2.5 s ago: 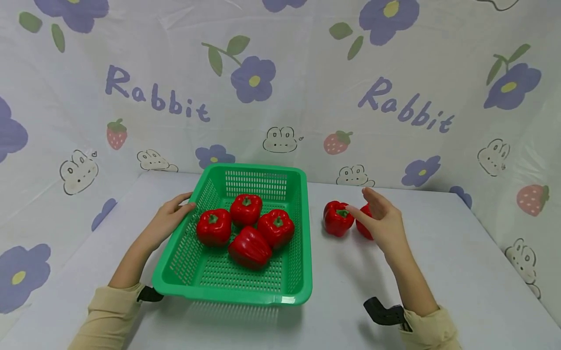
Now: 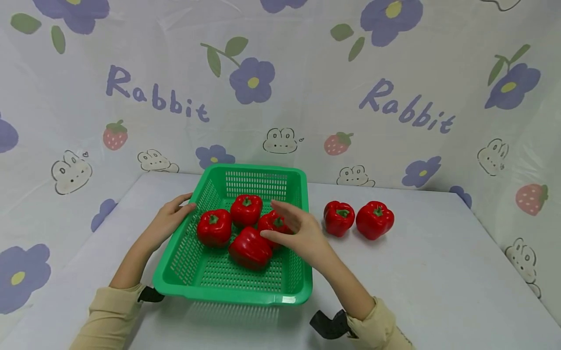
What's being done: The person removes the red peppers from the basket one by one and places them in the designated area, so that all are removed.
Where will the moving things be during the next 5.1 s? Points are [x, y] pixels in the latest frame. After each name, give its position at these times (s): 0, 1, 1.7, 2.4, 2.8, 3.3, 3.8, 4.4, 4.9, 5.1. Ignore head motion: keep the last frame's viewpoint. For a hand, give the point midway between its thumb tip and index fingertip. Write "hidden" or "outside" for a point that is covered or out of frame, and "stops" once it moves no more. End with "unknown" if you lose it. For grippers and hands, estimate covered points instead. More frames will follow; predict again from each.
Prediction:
red bell pepper: [251, 249] [251, 249] [249, 248] [248, 248] [248, 248] [244, 253] [243, 252] [241, 251] [239, 247] [241, 243]
right hand: [273, 212] [257, 222] [254, 226] [251, 231] [252, 234] [253, 241] [250, 245] [250, 242] [250, 236] [254, 232]

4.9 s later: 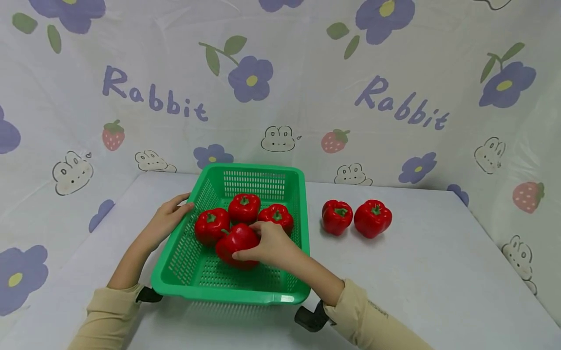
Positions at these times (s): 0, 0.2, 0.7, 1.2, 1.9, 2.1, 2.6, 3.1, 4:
red bell pepper: [238, 246] [240, 242] [259, 224] [294, 209] [347, 199] [362, 199] [398, 198] [416, 204] [413, 218]
right hand: [248, 235] [253, 231] [273, 217] [307, 206] [354, 196] [368, 196] [400, 195] [415, 200] [411, 213]

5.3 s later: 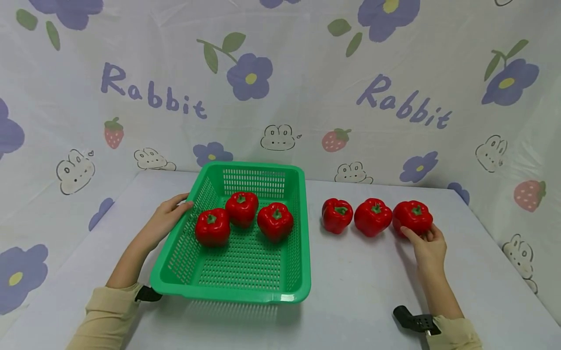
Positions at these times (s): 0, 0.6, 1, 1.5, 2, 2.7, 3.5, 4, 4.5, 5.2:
right hand: [410, 219] [419, 212] [419, 201] [392, 184] [352, 180] [306, 188] [279, 195] [275, 196] [275, 200] [275, 203]

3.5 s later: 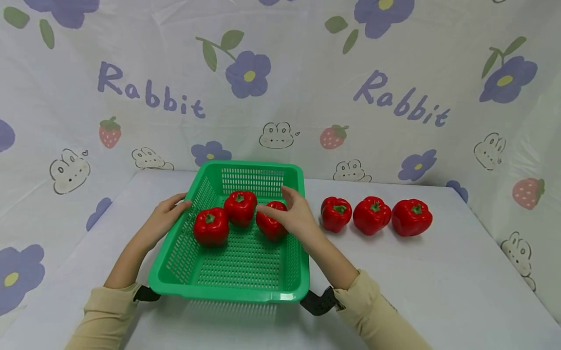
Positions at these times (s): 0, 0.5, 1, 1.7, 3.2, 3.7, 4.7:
red bell pepper: [273, 221] [273, 219] [274, 221] [272, 220] [263, 223] [264, 216] [272, 208]
right hand: [277, 194] [274, 195] [274, 199] [274, 202] [266, 208] [269, 203] [277, 196]

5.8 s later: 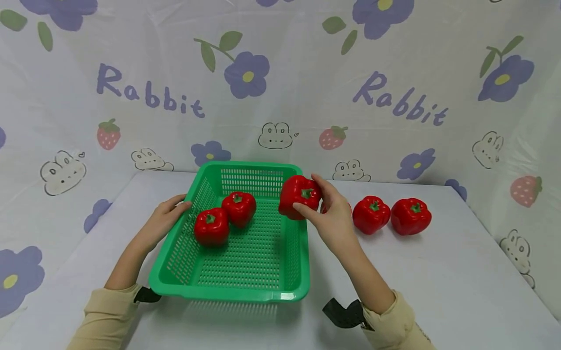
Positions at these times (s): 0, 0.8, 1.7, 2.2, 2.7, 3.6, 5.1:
red bell pepper: [300, 198] [328, 207] [337, 232] [339, 240] stops
right hand: [307, 188] [337, 197] [342, 220] [341, 227] [339, 225] [336, 223] [302, 183]

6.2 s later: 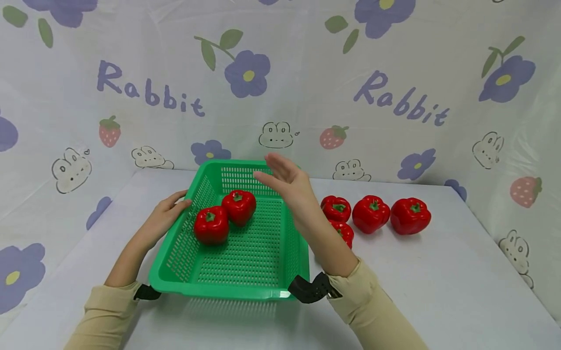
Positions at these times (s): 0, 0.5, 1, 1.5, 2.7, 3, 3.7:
red bell pepper: [239, 206] [239, 206] [239, 206] [239, 206] [246, 201] [252, 200] [262, 204]
right hand: [269, 164] [248, 171] [233, 185] [226, 199] [223, 207] [227, 209] [228, 212]

